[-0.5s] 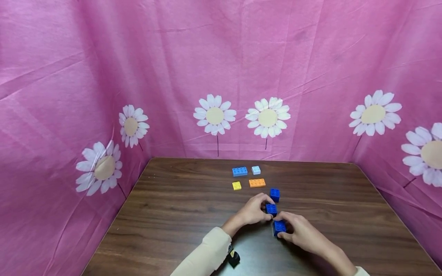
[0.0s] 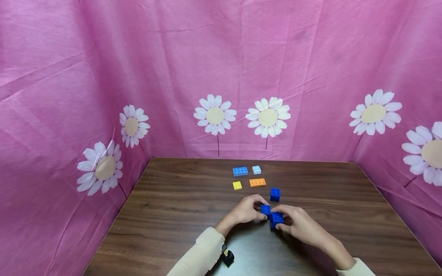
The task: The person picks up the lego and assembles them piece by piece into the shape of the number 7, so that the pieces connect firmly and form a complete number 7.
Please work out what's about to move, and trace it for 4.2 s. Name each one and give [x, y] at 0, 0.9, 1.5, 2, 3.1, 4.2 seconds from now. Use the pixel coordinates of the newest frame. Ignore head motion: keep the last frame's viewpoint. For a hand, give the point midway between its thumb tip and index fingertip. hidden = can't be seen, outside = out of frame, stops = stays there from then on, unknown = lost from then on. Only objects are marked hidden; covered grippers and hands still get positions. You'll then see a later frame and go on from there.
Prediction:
dark blue square brick: [277, 220] [264, 199] [258, 202] [257, 204] stops
left hand: [274, 215] [263, 214] stops
right hand: [279, 222] [266, 202] [259, 205] [259, 207] [260, 210] [261, 211]

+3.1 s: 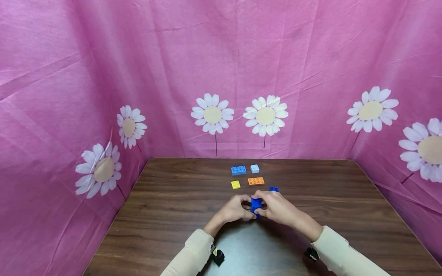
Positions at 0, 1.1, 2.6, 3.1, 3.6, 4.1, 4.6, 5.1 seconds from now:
left hand: [261, 214] [261, 214] [263, 208] stops
right hand: [258, 209] [259, 210] [275, 195] [275, 195] [275, 195] [273, 189] [271, 186] [266, 189]

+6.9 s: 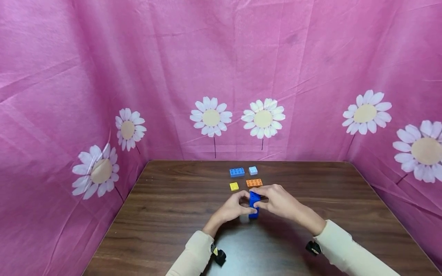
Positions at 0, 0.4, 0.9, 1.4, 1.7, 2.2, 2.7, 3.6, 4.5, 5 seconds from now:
dark blue square brick: [253, 207] [254, 208] [253, 207] [253, 207] [254, 207] [254, 207] [256, 206] [261, 204] [262, 202] [262, 200]
dark blue square brick: [253, 215] [254, 215] [254, 215] [253, 216] [254, 216] [254, 215] [255, 214] [260, 212] stops
dark blue square brick: [255, 198] [255, 198] [255, 197] [255, 198] [255, 198] [255, 197] [256, 196] [261, 195] [262, 192] [263, 191]
orange flat lego plate: [254, 182] [254, 182] [254, 182] [254, 182] [254, 182] [254, 182] [254, 182] [256, 184] [258, 180] [263, 173]
left hand: [260, 208] [260, 207] [260, 207] [260, 208] [260, 208] [259, 208] [262, 206] [267, 205] [267, 202] [268, 200]
right hand: [257, 200] [256, 200] [256, 200] [257, 201] [257, 200] [263, 196] [265, 180] [266, 187] [266, 183] [270, 175]

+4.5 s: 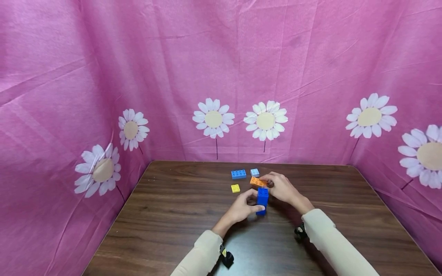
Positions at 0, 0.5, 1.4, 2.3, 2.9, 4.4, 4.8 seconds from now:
orange flat lego plate: [259, 182] [263, 175] [259, 185] stops
left hand: [268, 204] [269, 203] [270, 201] [263, 188] stops

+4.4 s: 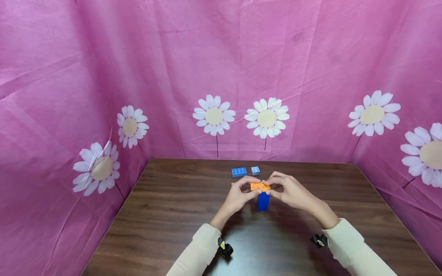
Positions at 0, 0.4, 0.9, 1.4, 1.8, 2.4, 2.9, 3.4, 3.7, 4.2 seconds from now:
yellow square lego plate: [236, 186] [236, 186] [236, 186] [236, 186] [236, 186] [236, 187] [235, 196] [237, 197] [236, 196] [233, 189]
left hand: [265, 188] [266, 188] [266, 187] [250, 185] [241, 178] [241, 173] [241, 180] [241, 179] [242, 177] [239, 172]
right hand: [270, 191] [270, 192] [272, 191] [277, 189] [272, 194] [241, 195] [239, 198] [241, 202] [239, 198] [235, 190]

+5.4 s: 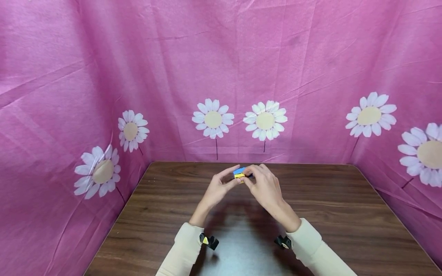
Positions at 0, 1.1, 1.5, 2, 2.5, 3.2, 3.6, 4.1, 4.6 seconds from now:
light blue rectangular brick: [241, 171] [247, 173] [247, 174] [248, 176] [248, 175] [247, 177] [251, 180] [257, 182] [256, 182]
left hand: [245, 174] [245, 173] [246, 176] [247, 177] [247, 176] [253, 178] [258, 181] [263, 184] [266, 181]
right hand: [247, 178] [250, 176] [250, 178] [251, 179] [252, 178] [263, 181] [272, 188] stops

